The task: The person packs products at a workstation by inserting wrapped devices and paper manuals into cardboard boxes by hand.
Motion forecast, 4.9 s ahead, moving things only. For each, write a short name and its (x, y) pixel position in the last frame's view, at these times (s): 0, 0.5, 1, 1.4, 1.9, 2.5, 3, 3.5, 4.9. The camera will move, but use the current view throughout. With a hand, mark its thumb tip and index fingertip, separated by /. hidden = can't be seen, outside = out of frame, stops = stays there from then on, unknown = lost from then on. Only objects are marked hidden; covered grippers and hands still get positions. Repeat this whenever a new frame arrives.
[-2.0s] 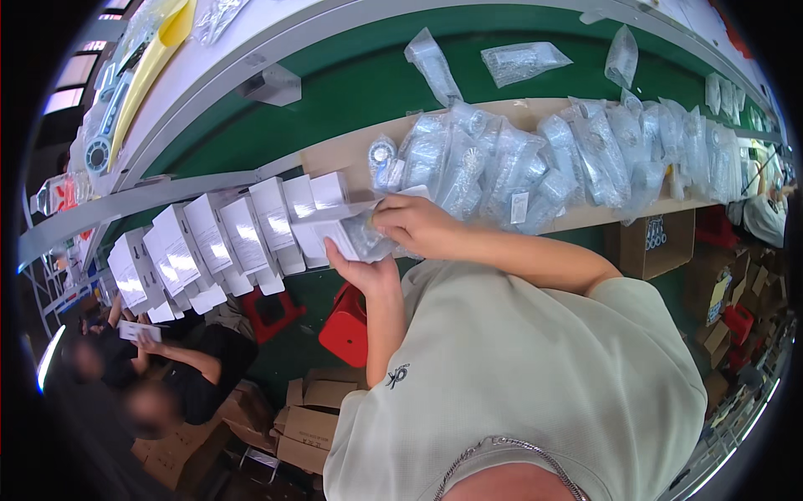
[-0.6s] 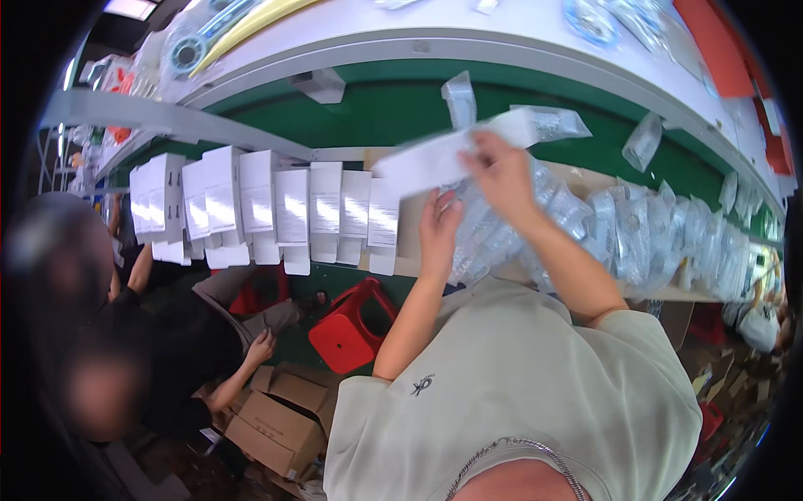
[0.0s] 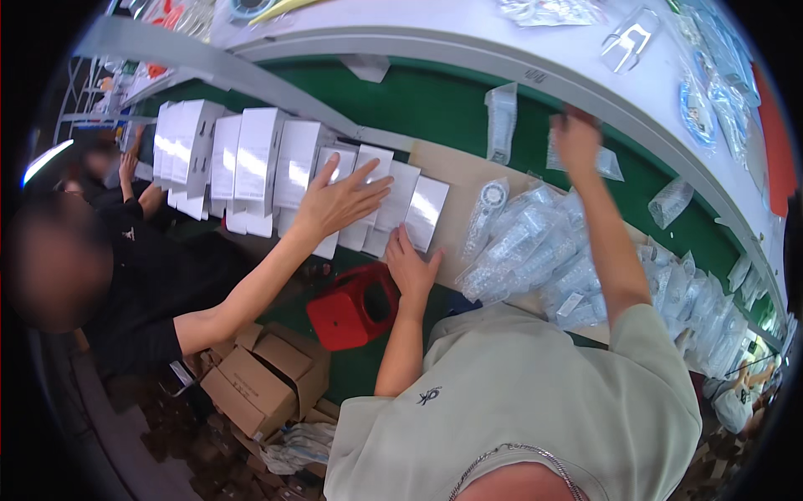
white cardboard box: (551, 142) (573, 104) (573, 104) (573, 104) (573, 104) (573, 104) (573, 104) (573, 104) hidden
white cardboard box: (425, 213) (452, 227) (486, 224) (455, 194) (442, 215) (513, 254) (493, 229) (632, 198) (643, 182)
bubble-wrapped blue device: (501, 123) (499, 110) (547, 218) (559, 271) (544, 276) (526, 265) hidden hidden hidden
bubble-wrapped blue device: (671, 202) (671, 202) (671, 202) (671, 202) (671, 202) (671, 202) (671, 202) (671, 202) (578, 240)
left hand: (432, 245)/(400, 227) (462, 262)/(429, 239) (497, 239)/(463, 208) (470, 181)/(477, 178) (453, 200)/(457, 205) (474, 220)/(487, 219) (490, 219)/(497, 211) (532, 188)/(528, 178) (339, 173)/(290, 162)
right hand: (556, 118)/(566, 108) (495, 118)/(506, 123) (541, 234)/(539, 208) (536, 289)/(560, 261) (538, 296)/(542, 262) (550, 306)/(564, 288) (578, 278)/(586, 275) (624, 211)/(626, 207) (596, 232)/(583, 216)

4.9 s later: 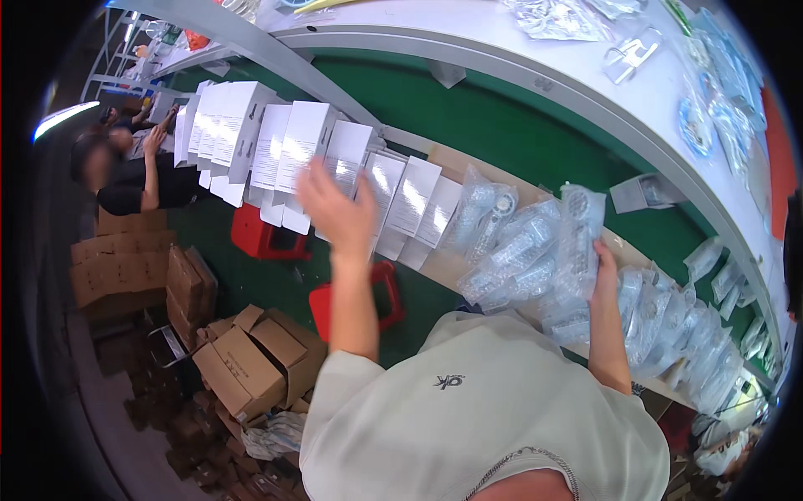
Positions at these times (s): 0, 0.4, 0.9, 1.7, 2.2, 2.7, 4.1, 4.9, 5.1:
white cardboard box: (345, 157) (406, 166) (517, 208) (567, 296) (521, 220) (494, 204) (492, 252) (577, 140) (561, 134)
bubble-wrapped blue device: (577, 250) (539, 282) (615, 310) (592, 352) (534, 262) (514, 243) (556, 269) hidden hidden
bunch of small bagged manuals: hidden hidden hidden (528, 419) (528, 419) (515, 425) (635, 293) (569, 294) (569, 294)
left hand: (361, 172)/(317, 157) (403, 209)/(370, 154) (528, 205)/(526, 195) (570, 311)/(572, 273) (537, 246)/(538, 247) (523, 210)/(533, 215) (483, 240)/(504, 227) (420, 180)/(380, 161) (368, 175)/(330, 151)
right hand: (593, 242)/(583, 228) (520, 285)/(525, 254) (587, 313)/(606, 297) (549, 331)/(581, 317) (491, 367)/(506, 382) (490, 405)/(495, 414) (611, 278)/(626, 271) (597, 138)/(601, 134) (573, 113)/(579, 104)

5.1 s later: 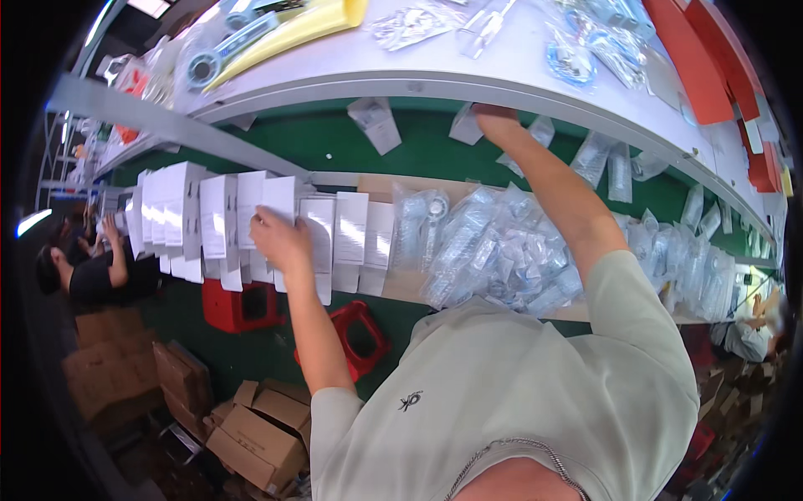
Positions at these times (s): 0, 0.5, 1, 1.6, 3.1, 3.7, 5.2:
white cardboard box: (467, 123) (452, 120) (426, 116) stops
white cardboard box: (277, 210) (474, 282) (412, 214) (401, 232) (455, 142) hidden (277, 133)
white cardboard box: (317, 235) (317, 235) (317, 235) (317, 235) (317, 235) (432, 292) (424, 237)
bubble-wrapped blue device: (529, 142) (494, 166) (528, 208) (463, 236) hidden hidden hidden
bubble-wrapped blue device: hidden hidden (557, 148) (557, 148) hidden hidden (474, 234)
left hand: (298, 220)/(258, 207) (466, 326)/(447, 276) (381, 203)/(400, 196) (398, 213)/(405, 204) (398, 214)/(379, 207) (427, 313)/(396, 273) (404, 220)/(415, 211)
right hand: (471, 99)/(474, 88) (498, 146)/(518, 154) (526, 234)/(541, 210) (495, 268)/(496, 232) (447, 154)/(449, 147) (463, 121)/(472, 109) (477, 252)/(469, 222)

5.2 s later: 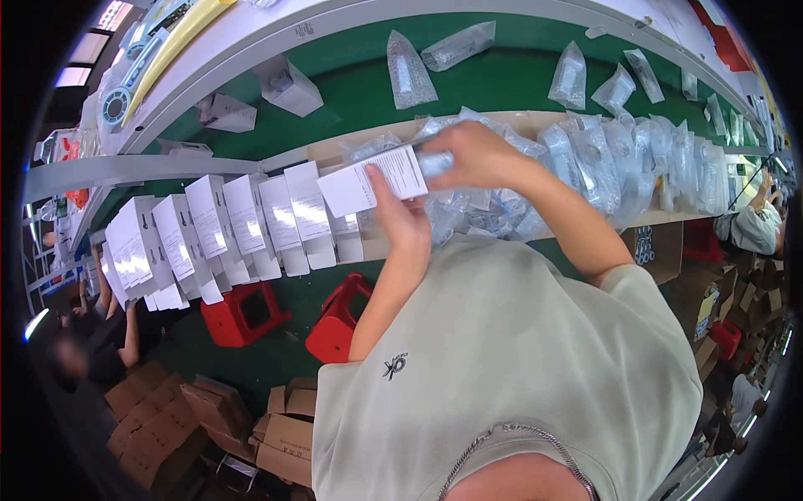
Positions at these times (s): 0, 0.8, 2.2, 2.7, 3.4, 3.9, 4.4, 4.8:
white cardboard box: (373, 182) (354, 184) hidden (316, 73) stops
white cardboard box: (309, 207) (309, 207) (338, 239) (327, 196) (357, 198) (356, 202) (372, 177) (395, 128)
bubble-wrapped blue device: (430, 165) (409, 165) hidden hidden hidden hidden hidden hidden
bubble-wrapped blue device: (408, 70) (408, 70) (324, 97) (360, 181) (362, 191) (362, 176) (362, 160) hidden
small bagged manual: hidden hidden hidden hidden (489, 167) (413, 163) (471, 133) hidden
left hand: (354, 174)/(367, 162) (348, 179)/(358, 168) (312, 249)/(323, 230) (302, 195)/(320, 174) (314, 205)/(336, 184) (342, 192)/(356, 175) (332, 183)/(354, 160) (373, 134)/(396, 131)
right hand: (441, 184)/(424, 156) (450, 163)/(451, 157) (363, 104)/(367, 99) (440, 211)/(428, 181) (482, 174)/(484, 165) (429, 151)/(442, 155) (459, 145)/(477, 143) (439, 129)/(448, 101)

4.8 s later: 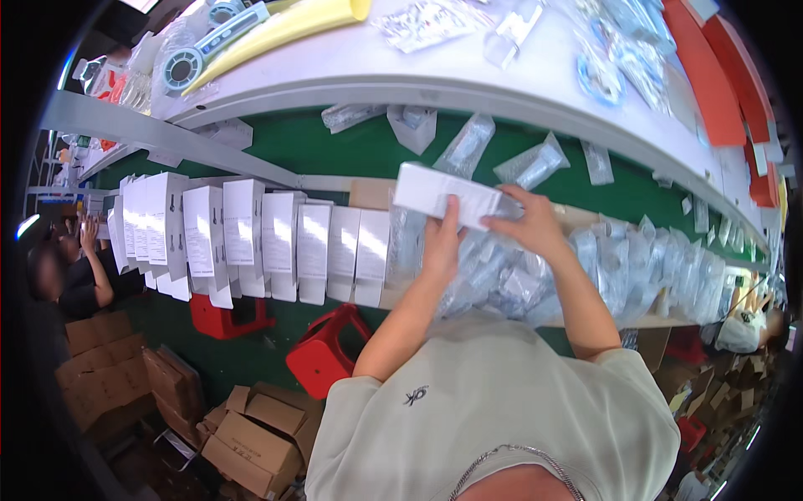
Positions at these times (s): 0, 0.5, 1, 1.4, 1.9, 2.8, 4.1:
white cardboard box: (452, 197) (406, 225) (362, 254) (329, 275) stops
bubble-wrapped blue device: (351, 116) (383, 134) (405, 147) (419, 156) (417, 139) (448, 175) (505, 262)
bubble-wrapped blue device: (465, 147) hidden hidden hidden (651, 258) (629, 310) (565, 262)
left hand: (431, 197)/(449, 197) (353, 127)/(343, 121) (327, 189)/(318, 183) (411, 174)/(399, 156) (396, 160)/(390, 134) (433, 211)/(428, 176) (500, 288)/(485, 257)
right hand: (495, 215)/(509, 188) (582, 163)/(584, 142) (576, 214)/(573, 194) (490, 168)/(492, 149) (636, 265)/(658, 264) (611, 322)/(626, 323) (554, 277)/(571, 267)

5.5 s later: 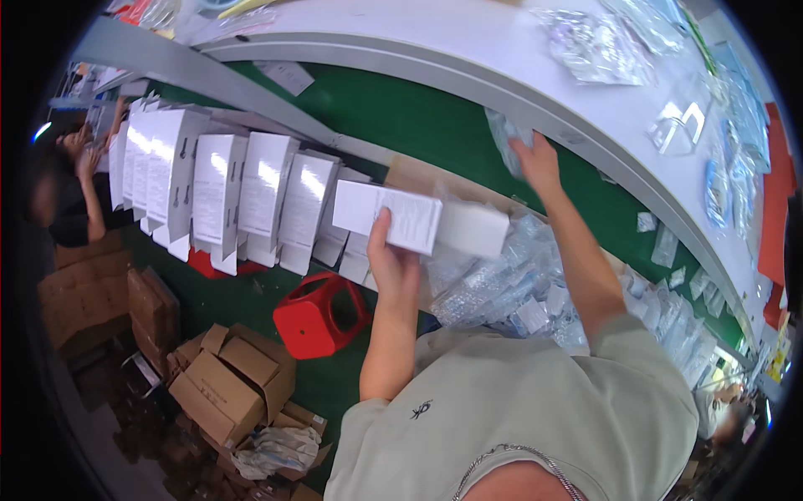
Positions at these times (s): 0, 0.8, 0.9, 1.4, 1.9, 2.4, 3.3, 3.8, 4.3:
white cardboard box: (389, 217) (474, 231) (462, 225) (487, 251) (559, 187) (509, 148) stops
white cardboard box: (400, 236) (400, 236) (400, 236) (400, 236) (400, 236) (400, 236) (394, 225) (470, 215) (451, 235)
bubble-wrapped blue device: (508, 140) (485, 213) (460, 199) (483, 220) hidden hidden hidden hidden hidden
bubble-wrapped blue device: hidden hidden hidden hidden hidden hidden (580, 277) (532, 274) (519, 267)
small bagged manual: hidden hidden (557, 303) (559, 270) hidden hidden hidden hidden hidden
left hand: (387, 215)/(387, 200) (452, 210)/(461, 207) (436, 206)/(445, 205) (457, 222)/(468, 215) (504, 226)/(501, 215) (447, 261)/(434, 241) (418, 216)/(384, 185) (425, 199)/(437, 188) (433, 206)/(431, 196)
right hand: (513, 146)/(526, 133) (546, 301)/(561, 264) (543, 307)/(556, 284) (555, 283)/(563, 273) (530, 177)/(536, 161) (550, 137)/(553, 122) (582, 285)/(584, 266) (518, 313)/(553, 287) (526, 272)/(543, 262)

